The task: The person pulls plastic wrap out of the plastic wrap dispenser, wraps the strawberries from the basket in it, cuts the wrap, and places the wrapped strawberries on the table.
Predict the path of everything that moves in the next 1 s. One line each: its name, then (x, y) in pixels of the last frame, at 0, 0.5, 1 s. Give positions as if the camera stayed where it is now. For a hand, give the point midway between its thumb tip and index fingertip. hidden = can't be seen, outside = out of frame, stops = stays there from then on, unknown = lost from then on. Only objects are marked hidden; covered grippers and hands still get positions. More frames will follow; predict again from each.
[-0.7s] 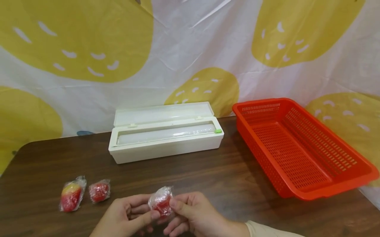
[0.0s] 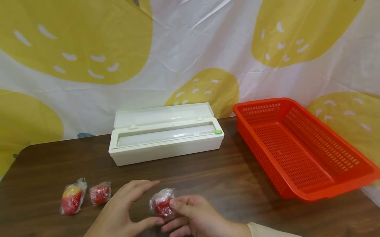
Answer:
plastic-wrapped red strawberry: (162, 203) (161, 205) (129, 192)
left hand: (162, 196) (165, 198) (137, 187)
right hand: (164, 198) (160, 204) (163, 206)

